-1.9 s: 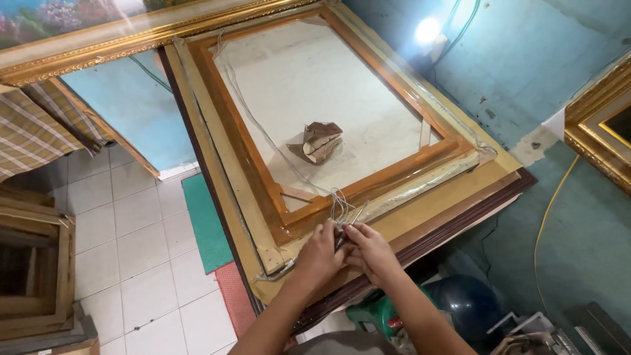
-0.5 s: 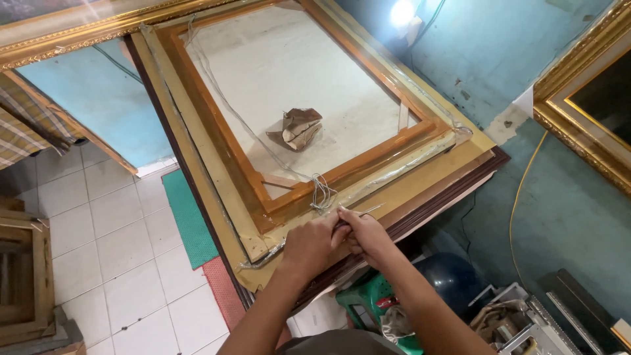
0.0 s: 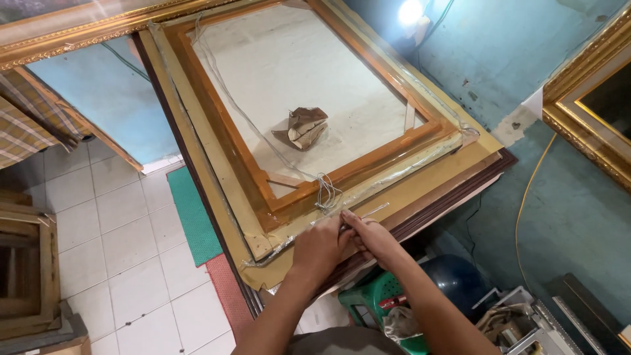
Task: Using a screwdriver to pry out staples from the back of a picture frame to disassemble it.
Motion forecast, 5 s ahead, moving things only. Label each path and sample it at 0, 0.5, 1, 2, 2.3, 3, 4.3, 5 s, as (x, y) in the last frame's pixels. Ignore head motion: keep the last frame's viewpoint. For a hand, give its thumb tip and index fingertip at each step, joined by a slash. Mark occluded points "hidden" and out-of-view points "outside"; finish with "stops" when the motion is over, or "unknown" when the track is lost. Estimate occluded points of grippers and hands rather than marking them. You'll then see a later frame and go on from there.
screwdriver with dark handle and red collar: (350, 225) (346, 230) (347, 229) (379, 181) (356, 195) (371, 198) (368, 189) (361, 203)
left hand: (350, 233)/(340, 227) (348, 235)/(342, 232) (348, 235)/(341, 228) (322, 210)/(322, 215) (338, 231)/(340, 227) (343, 238)/(346, 233) (326, 229)/(319, 217) (327, 227)/(321, 222)
right hand: (345, 214)/(352, 239) (343, 217)/(349, 234) (341, 213)/(349, 228) (361, 176)/(359, 181) (355, 207)/(356, 177) (374, 206)/(377, 178) (372, 216)/(375, 205) (374, 201)/(382, 189)

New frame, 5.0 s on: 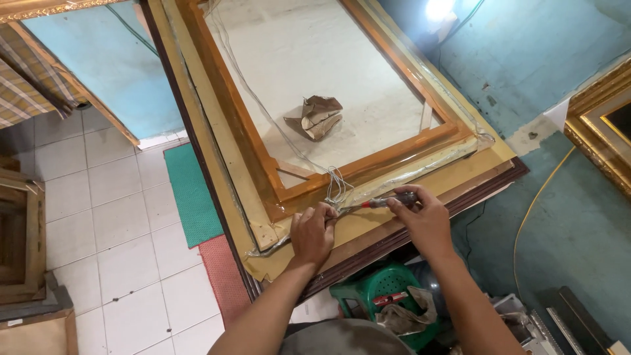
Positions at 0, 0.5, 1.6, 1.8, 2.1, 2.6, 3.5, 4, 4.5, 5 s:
screwdriver with dark handle and red collar: (378, 203) (373, 200) (364, 191) (359, 194) (359, 193) (351, 191) (352, 183) (353, 188) (351, 186) (347, 202)
right hand: (392, 203)/(399, 191) (382, 200)/(390, 186) (379, 155)/(370, 151) (376, 154)/(364, 152) (368, 145)/(370, 160) (339, 172)/(372, 186) (358, 134)/(344, 142) (367, 142)/(359, 161) (354, 148)/(355, 159) (352, 176)/(360, 199)

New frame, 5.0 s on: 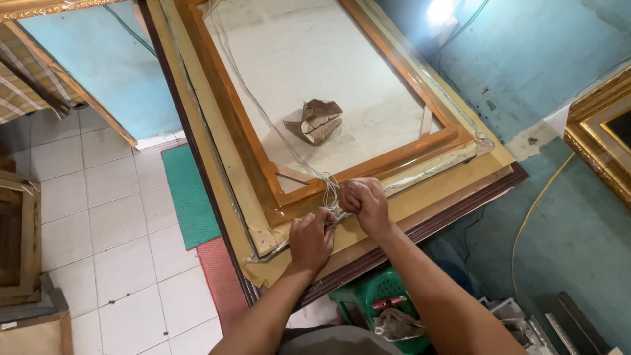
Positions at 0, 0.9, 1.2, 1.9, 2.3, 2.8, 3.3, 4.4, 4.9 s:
screwdriver with dark handle and red collar: (345, 208) (347, 192) (358, 195) (353, 191) (351, 193) (345, 194) (347, 196) (349, 192) (346, 189)
left hand: (338, 227)/(331, 221) (335, 241)/(333, 225) (334, 242)/(334, 224) (336, 239)/(336, 219) (335, 238)/(336, 218) (333, 239)/(337, 218) (333, 238)/(337, 217) (331, 237)/(336, 218) (328, 234)/(335, 216)
right hand: (349, 182)/(358, 206) (356, 171)/(346, 178) (374, 160)/(370, 174) (370, 163)/(358, 168) (360, 164)/(359, 168) (352, 168)/(350, 166) (351, 172)/(347, 170) (362, 161)/(362, 162) (353, 160)/(353, 160)

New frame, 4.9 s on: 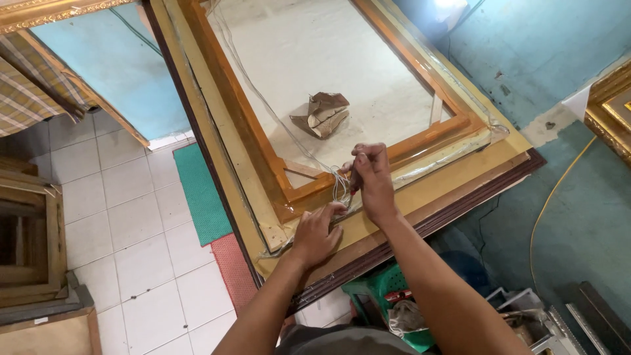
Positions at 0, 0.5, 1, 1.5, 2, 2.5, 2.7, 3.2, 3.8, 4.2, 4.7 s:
screwdriver with dark handle and red collar: (355, 182) (356, 181) (362, 181) (369, 197) (357, 203) (364, 196) (382, 193) (374, 187) stops
right hand: (362, 153)/(361, 152) (367, 151)/(365, 155) (388, 149)/(364, 155) (388, 154)/(359, 163) (350, 213)/(357, 208) (350, 202)/(358, 191) (390, 157)/(389, 154) (388, 159)/(386, 156) (386, 163)/(383, 159) (373, 170)/(375, 166) (378, 170)/(377, 166)

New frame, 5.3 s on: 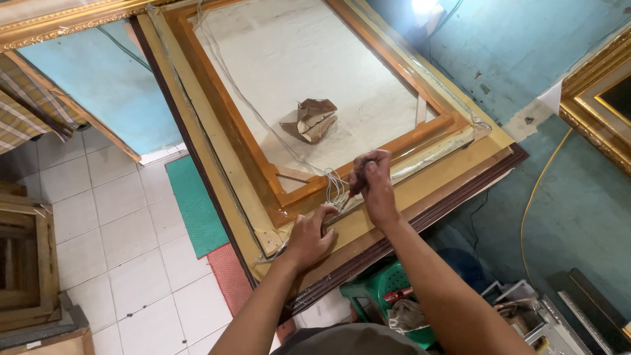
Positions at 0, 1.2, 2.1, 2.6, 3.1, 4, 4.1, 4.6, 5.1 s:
screwdriver with dark handle and red collar: (357, 185) (351, 199) (325, 241) (294, 277) (304, 259) (406, 250) (390, 207) (354, 209) (351, 166)
knotted white hanging cord: (335, 186) (335, 186) (335, 186) (335, 186) (335, 186) (335, 186) (335, 186) (335, 186) (334, 160)
left hand: (332, 233)/(336, 213) (333, 235)/(333, 226) (286, 285)/(288, 277) (268, 323)/(264, 329) (229, 304)/(238, 307) (329, 263)/(333, 295) (340, 251)/(343, 281) (330, 229)/(324, 217) (306, 223)/(303, 209)
right hand: (371, 161)/(370, 156) (344, 211)/(346, 196) (315, 259)/(311, 249) (293, 292)/(287, 283) (289, 273)/(291, 263) (381, 213)/(379, 216) (375, 211)/(373, 209) (353, 219)/(345, 205) (331, 176)/(341, 181)

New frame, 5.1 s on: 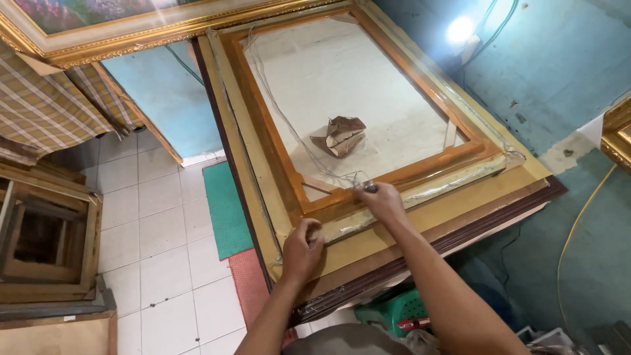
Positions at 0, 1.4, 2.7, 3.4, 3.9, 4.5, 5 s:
screwdriver with dark handle and red collar: (371, 188) (354, 220) (370, 223) (370, 217) (373, 219) (375, 228) (380, 229)
knotted white hanging cord: (354, 181) (380, 152) stops
left hand: (322, 238)/(320, 225) (325, 234)/(326, 229) (316, 228)/(284, 191) (319, 238)/(280, 196) stops
right hand: (350, 196)/(360, 202) (371, 203)/(358, 213) (386, 218)/(383, 226) (382, 215)/(378, 215) (383, 217)/(380, 216) (385, 232)/(383, 234) (387, 227)/(395, 244)

